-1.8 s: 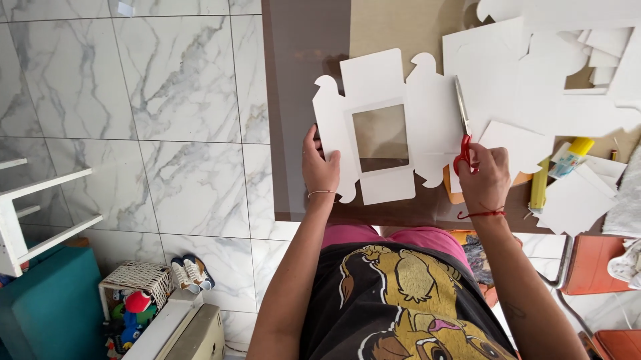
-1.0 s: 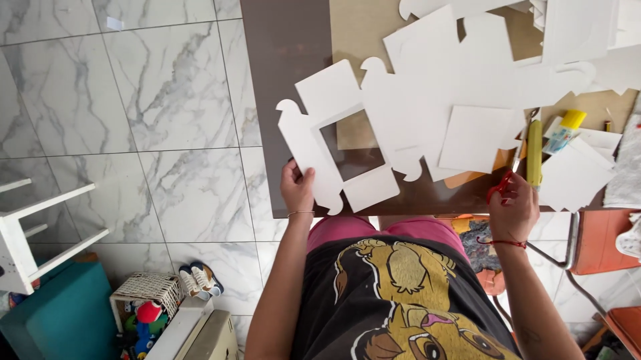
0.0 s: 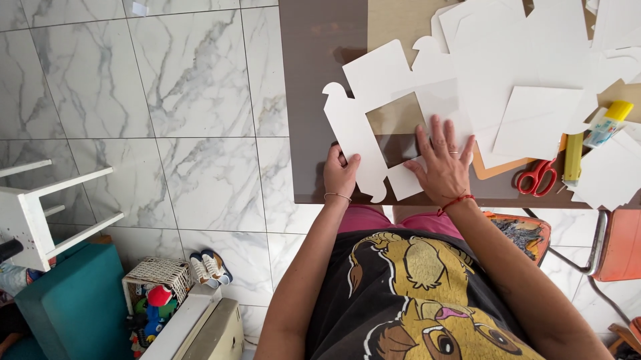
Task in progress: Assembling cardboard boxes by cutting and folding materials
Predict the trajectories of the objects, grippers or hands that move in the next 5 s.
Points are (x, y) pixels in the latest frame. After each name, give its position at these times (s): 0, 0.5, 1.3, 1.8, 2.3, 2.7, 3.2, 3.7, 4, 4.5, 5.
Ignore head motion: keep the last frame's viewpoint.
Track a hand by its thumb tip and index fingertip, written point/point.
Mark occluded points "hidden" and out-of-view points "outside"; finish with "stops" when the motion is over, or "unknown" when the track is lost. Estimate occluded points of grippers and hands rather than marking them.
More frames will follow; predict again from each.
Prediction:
clear plastic window sheet: (426, 120) (460, 106) stops
left hand: (355, 156)/(347, 150) (370, 154)/(353, 160) (344, 110)/(338, 105) (360, 133)/(332, 121) (378, 164)/(357, 161) (400, 138)/(387, 149) (400, 137)/(378, 148) (382, 141)/(364, 142) (379, 146)/(369, 140) (380, 146)/(372, 135) (376, 136)/(371, 127)
right hand: (403, 161)/(417, 126) (370, 187)/(377, 148) (378, 170)/(384, 143) (364, 179)/(368, 144) (384, 163)/(378, 134) (395, 147)/(376, 135) (380, 162)/(381, 148) (379, 161)/(378, 152) (375, 160)/(374, 157) (380, 164)/(374, 154) (375, 184)/(374, 164)

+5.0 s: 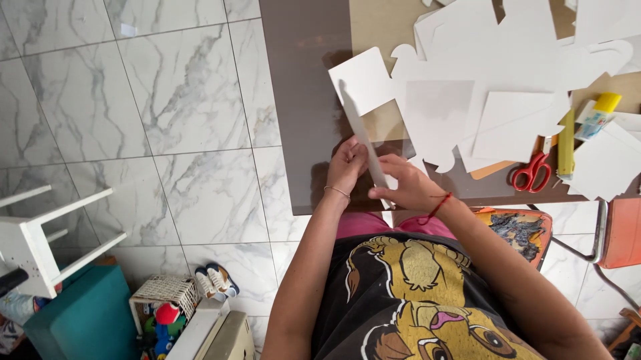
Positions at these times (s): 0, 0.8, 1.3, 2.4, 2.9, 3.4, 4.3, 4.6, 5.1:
white die-cut box template with window: (436, 103) (413, 114) (399, 114) (351, 77) (358, 81) (355, 84) stops
creased white card sheet: (512, 126) (468, 147) (435, 139) (537, 66) stops
left hand: (367, 145)/(361, 136) (322, 152)/(315, 135) (314, 164)/(307, 149) (362, 178)/(382, 182) (349, 184)/(350, 169) (349, 178)/(356, 168) (353, 157)/(330, 130) (343, 163)/(319, 104) (319, 181)/(293, 144)
right hand: (369, 193)/(366, 173) (452, 127)/(461, 120) (405, 123)/(409, 98) (442, 146)/(470, 106) (401, 180)/(393, 165) (378, 185)/(363, 171) (375, 165)/(382, 127) (373, 158)/(390, 126) (413, 170)/(435, 155)

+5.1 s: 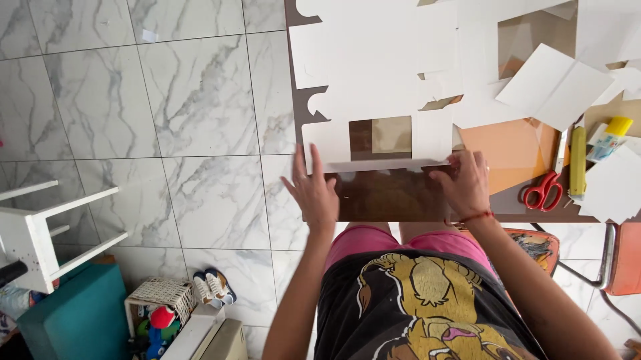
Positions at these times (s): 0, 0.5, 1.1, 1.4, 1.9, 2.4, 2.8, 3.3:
white die-cut box template with window: (375, 88) (380, 75) (384, 92) (380, 100) (379, 96) (374, 95) (372, 96) (374, 101)
left hand: (335, 182)/(312, 144) (360, 167)/(314, 150) (355, 181)/(365, 180) (320, 183)/(318, 166) (355, 183)/(334, 158) (395, 175)/(366, 153) (330, 178)/(348, 149) (338, 171)/(335, 178)
right hand: (428, 176)/(451, 163) (419, 163)/(447, 142) (421, 177)/(415, 173) (462, 171)/(473, 151) (418, 174)/(428, 143) (393, 182)/(403, 148) (440, 152)/(441, 124) (479, 158)/(431, 145)

